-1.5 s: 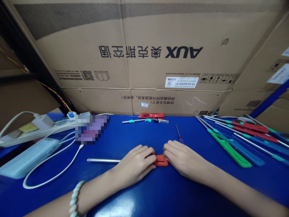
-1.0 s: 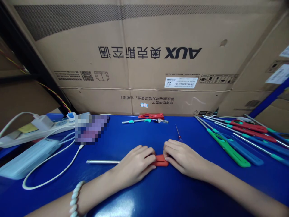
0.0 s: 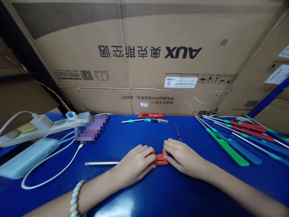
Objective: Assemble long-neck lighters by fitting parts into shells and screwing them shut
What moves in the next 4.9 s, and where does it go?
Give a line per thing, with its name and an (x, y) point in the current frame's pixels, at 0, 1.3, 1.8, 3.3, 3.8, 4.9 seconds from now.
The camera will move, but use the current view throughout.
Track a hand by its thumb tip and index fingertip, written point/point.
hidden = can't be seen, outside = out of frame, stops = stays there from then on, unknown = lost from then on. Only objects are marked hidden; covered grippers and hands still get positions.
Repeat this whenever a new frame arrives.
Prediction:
red long-neck lighter: (135, 162) (135, 161) (135, 161) (135, 161) (136, 167) (139, 170)
small purple screwdriver: (179, 136) (187, 127) (178, 140) (176, 139) (169, 155) (176, 147)
left hand: (155, 164)/(154, 163) (154, 164)/(164, 160) (155, 164)/(164, 160) (155, 165)/(165, 157) (158, 169)/(166, 162) (160, 173)/(169, 164)
right hand: (166, 154)/(166, 158) (187, 125)/(185, 125) (180, 135)/(178, 138) (178, 133)/(176, 134) (176, 157)/(167, 156) (175, 148)/(167, 138)

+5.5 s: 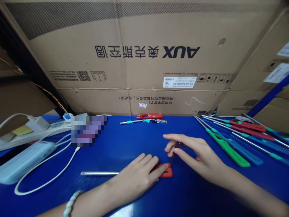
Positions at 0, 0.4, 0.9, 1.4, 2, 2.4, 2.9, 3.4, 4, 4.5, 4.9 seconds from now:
small purple screwdriver: (175, 149) (177, 153) (176, 152) (176, 152) (173, 155) (175, 153) (175, 155) (175, 159) (176, 156) (174, 154) (175, 154)
right hand: (176, 149)/(165, 138) (180, 151)/(165, 138) (176, 151)/(164, 140) (175, 153)/(160, 141) (175, 156)/(164, 154) (176, 155)/(162, 147) (176, 154)/(160, 140) (176, 161)/(165, 148) (178, 157)/(164, 142) (177, 155)/(162, 139) (173, 157)/(167, 150)

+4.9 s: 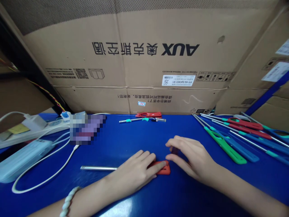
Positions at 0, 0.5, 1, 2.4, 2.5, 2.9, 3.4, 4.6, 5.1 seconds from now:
red long-neck lighter: (135, 168) (135, 168) (135, 169) (135, 168) (135, 168) (136, 169) (139, 168) (162, 168) (197, 141)
small purple screwdriver: (173, 151) (173, 153) (175, 152) (177, 152) (178, 153) (177, 154) (181, 152) (187, 157) hidden
left hand: (155, 174)/(166, 163) (156, 174)/(166, 163) (156, 173)/(166, 163) (155, 173)/(166, 163) (156, 172)/(165, 163) (154, 173)/(163, 164) (156, 171)/(159, 161) (146, 169)/(157, 163) (148, 165)/(158, 164)
right hand: (170, 155)/(165, 148) (175, 157)/(164, 152) (173, 154)/(171, 156) (169, 152)/(170, 148) (168, 157)/(169, 153) (169, 157)/(166, 152) (170, 151)/(170, 150) (160, 173)/(160, 164) (191, 136)/(191, 136)

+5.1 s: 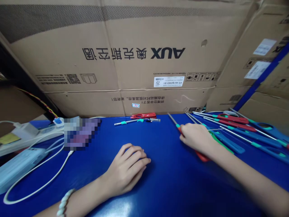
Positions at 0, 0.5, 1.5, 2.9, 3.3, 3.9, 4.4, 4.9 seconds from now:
red long-neck lighter: (188, 137) (192, 129) (199, 135) stops
red lighter shell half: (144, 115) (144, 115) (145, 115) (144, 133) (144, 146) (146, 146) (142, 136) (143, 136)
red lighter shell half: (144, 117) (144, 117) (146, 117) (146, 138) (147, 153) (145, 154) (146, 151) (142, 150)
metal lighter neck with teal trigger and wires: (132, 121) (132, 121) (132, 122) (129, 142) (125, 159) (126, 163) stops
small clear gas tank: (155, 120) (155, 120) (155, 120) (159, 135) (161, 144) (168, 141) (162, 144) (162, 144)
left hand: (142, 164)/(151, 162) (146, 163)/(151, 162) (143, 120)/(143, 115) (136, 143)/(142, 141) (134, 160)/(143, 158) (127, 161)/(136, 152) (142, 164)/(150, 156) (152, 160)/(152, 161)
right hand: (183, 134)/(184, 133) (177, 129)/(178, 128) (161, 123)/(155, 116) (162, 140)/(155, 135) (163, 155)/(156, 146) (164, 147)/(160, 142) (159, 135)/(155, 135) (165, 144)/(160, 145)

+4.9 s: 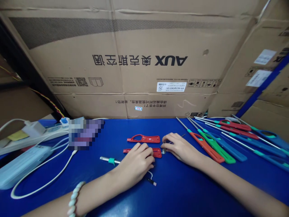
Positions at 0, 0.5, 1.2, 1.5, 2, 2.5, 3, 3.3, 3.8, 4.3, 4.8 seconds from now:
small clear gas tank: (163, 148) (164, 148) (164, 148) (164, 148) (163, 146) (157, 143) (158, 148) (157, 155) (158, 159) (159, 161) (159, 156)
left hand: (153, 164)/(153, 164) (150, 137)/(150, 139) (151, 135)/(150, 139) (151, 134)/(151, 139) (145, 140)/(148, 143) (150, 144)/(150, 145) (152, 149)/(151, 148) (154, 152)/(151, 151) (155, 153)/(153, 153) (155, 155)/(155, 161) (153, 153)/(149, 160)
right hand: (166, 147)/(162, 148) (166, 148)/(161, 148) (167, 147)/(162, 149) (167, 147)/(161, 149) (165, 147)/(161, 146) (157, 144)/(156, 145) (159, 146)/(156, 149) (155, 153)/(155, 154) (158, 154)/(154, 158) (157, 156)/(154, 160) (157, 153)/(156, 156)

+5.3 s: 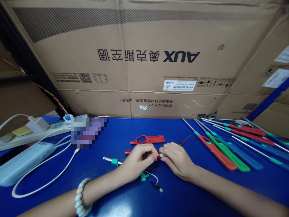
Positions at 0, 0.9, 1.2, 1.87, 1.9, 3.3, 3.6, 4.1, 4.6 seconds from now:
small clear gas tank: (163, 156) (162, 157) (162, 158) (162, 150) (162, 148) (162, 156) (161, 156) (161, 157) (161, 158)
left hand: (159, 154)/(155, 162) (157, 154)/(154, 164) (156, 154)/(154, 164) (156, 149)/(155, 157) (156, 149)/(155, 156) (156, 155)/(155, 161) (155, 155)/(155, 162) (154, 156)/(154, 163) (154, 158)/(154, 165)
right hand: (163, 156)/(160, 158) (160, 157)/(162, 159) (161, 158)/(163, 160) (161, 152)/(161, 153) (162, 150)/(161, 152) (162, 159)/(161, 158) stops

